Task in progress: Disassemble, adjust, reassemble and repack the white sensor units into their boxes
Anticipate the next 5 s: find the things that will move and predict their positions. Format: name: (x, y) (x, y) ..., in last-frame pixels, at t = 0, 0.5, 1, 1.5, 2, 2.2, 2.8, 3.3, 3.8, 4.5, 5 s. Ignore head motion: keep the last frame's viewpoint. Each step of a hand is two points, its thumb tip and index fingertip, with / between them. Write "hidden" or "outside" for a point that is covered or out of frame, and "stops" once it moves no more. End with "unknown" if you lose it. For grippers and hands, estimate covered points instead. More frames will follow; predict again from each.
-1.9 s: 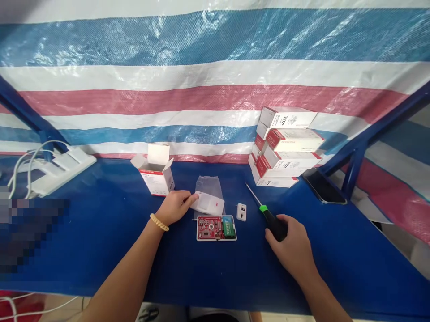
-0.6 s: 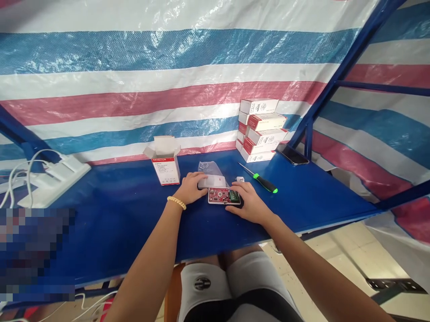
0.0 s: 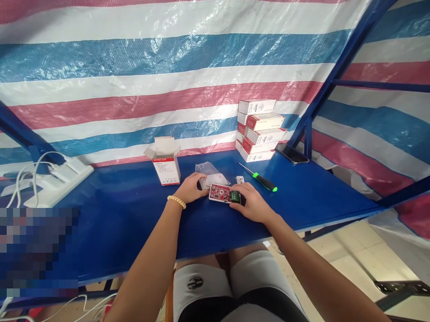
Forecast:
white sensor housing: (214, 180) (210, 163) (202, 157) (213, 170) (223, 178) (225, 174) (237, 165) (218, 177) (218, 177) (212, 173) (208, 168)
sensor base with red circuit board: (224, 194) (229, 188) (213, 185) (219, 190) (219, 190) (219, 191) (218, 185) (216, 190) (219, 189) hidden hidden
left hand: (210, 190)/(209, 178) (202, 173)/(198, 160) (196, 168)/(190, 158) (204, 175)/(207, 165) (218, 184)/(219, 168) (216, 191)/(213, 163) (215, 192)/(209, 164) (215, 185)/(209, 165) (217, 181)/(210, 166) (199, 163)/(200, 165) (193, 160)/(195, 164)
right hand: (231, 203)/(229, 190) (235, 197)/(233, 186) (218, 191)/(214, 183) (227, 180)/(229, 161) (223, 188)/(223, 169) (224, 183)/(225, 167) (238, 171)/(235, 162) (221, 193)/(219, 172) (220, 193)/(215, 172) (225, 176)/(214, 170) (236, 165)/(231, 166)

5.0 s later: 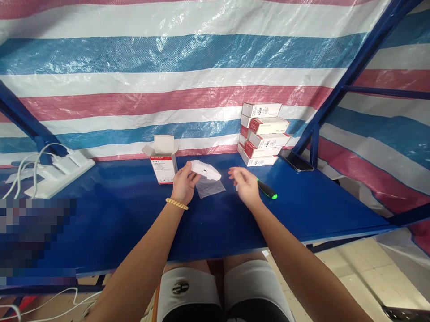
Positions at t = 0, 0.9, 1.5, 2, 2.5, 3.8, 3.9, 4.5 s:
white sensor housing: (206, 170) (213, 177) (210, 177) (208, 173) (212, 176) (214, 177) (215, 178) (216, 181)
left hand: (190, 160)/(193, 165) (206, 170)/(204, 171) (201, 170)/(200, 172) (197, 170)/(199, 170) (201, 172)/(204, 170) (205, 171)/(206, 171) (205, 172)/(207, 171) (206, 168)/(209, 177)
right hand: (234, 169)/(230, 169) (229, 172)/(224, 172) (236, 182)/(233, 182) (228, 176)/(228, 177) (228, 178)/(228, 178) (228, 178)/(228, 173) (228, 179)/(227, 168) (226, 178)/(221, 168)

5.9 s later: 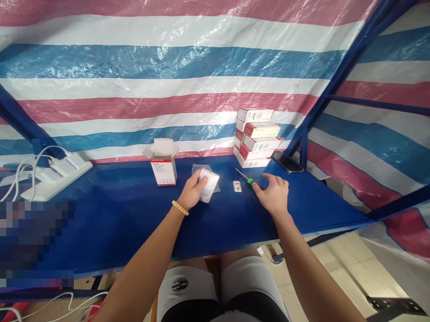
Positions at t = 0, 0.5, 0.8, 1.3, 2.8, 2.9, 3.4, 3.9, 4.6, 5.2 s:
green and black screwdriver: (251, 182) (262, 184) (260, 192) (258, 193) (237, 179) (238, 179) (238, 182) stops
white sensor housing: (208, 184) (211, 190) (209, 191) (210, 194) (197, 184) stops
left hand: (207, 176)/(209, 170) (216, 203)/(211, 182) (213, 201)/(213, 187) (217, 205)/(214, 189) (205, 191)/(197, 182) (205, 193)/(198, 183) (202, 192)/(198, 180) stops
right hand: (253, 182)/(260, 175) (275, 182)/(271, 179) (273, 184)/(269, 186) (270, 185)/(265, 187) (249, 170)/(245, 172) (250, 171)/(248, 172) (251, 170)/(245, 177) (252, 171)/(245, 179) (247, 173)/(247, 180) (248, 173)/(249, 186)

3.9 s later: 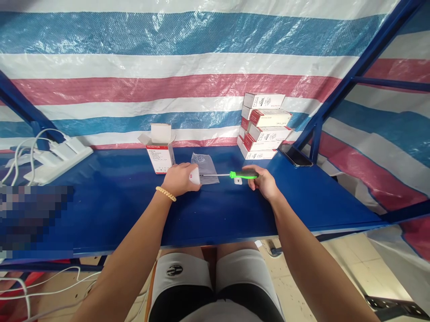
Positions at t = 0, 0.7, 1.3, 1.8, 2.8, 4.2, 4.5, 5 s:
green and black screwdriver: (238, 175) (237, 174) (236, 175) (236, 176) (257, 163) (255, 167) stops
white sensor housing: (194, 175) (195, 177) (194, 176) (192, 177) (205, 181) (217, 185) (218, 183) (215, 185)
left hand: (200, 183)/(196, 171) (199, 185)/(197, 172) (198, 184)/(197, 171) (198, 184)/(196, 171) (210, 192)/(210, 171) (201, 179)/(202, 178) (206, 183)/(204, 175) (193, 149)/(181, 144)
right hand: (254, 162)/(246, 171) (248, 165)/(248, 172) (249, 164)/(250, 179) (248, 164)/(250, 180) (265, 162)/(269, 163) (217, 193)/(222, 176) (218, 190)/(224, 174) (214, 194)/(218, 177)

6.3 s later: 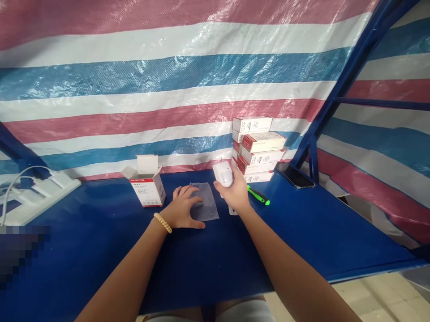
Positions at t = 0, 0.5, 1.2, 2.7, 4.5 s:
white sensor housing: (223, 174) (210, 187) (208, 197) (214, 186) (211, 184)
clear plastic bag: (204, 201) (191, 184) (186, 182) hidden (204, 164)
left hand: (203, 226)/(204, 203) (199, 200)/(199, 203) (193, 187)/(193, 192) unknown
right hand: (216, 180)/(227, 162) (210, 197)/(213, 172) (211, 208)/(208, 185) (209, 192)/(219, 174) (205, 196)/(217, 175)

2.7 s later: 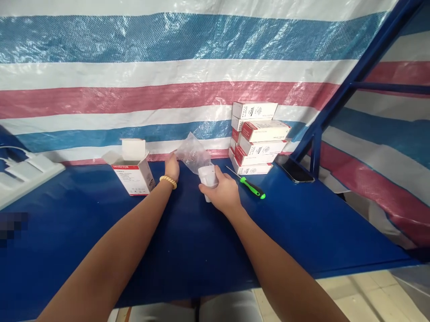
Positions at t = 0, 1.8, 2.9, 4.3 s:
white sensor housing: (208, 178) (205, 176) (201, 176) (199, 178)
clear plastic bag: hidden (199, 153) (199, 158) (196, 175)
right hand: (202, 184)/(215, 165) (198, 187)/(212, 166) (195, 195)/(209, 170) (199, 192)/(201, 175)

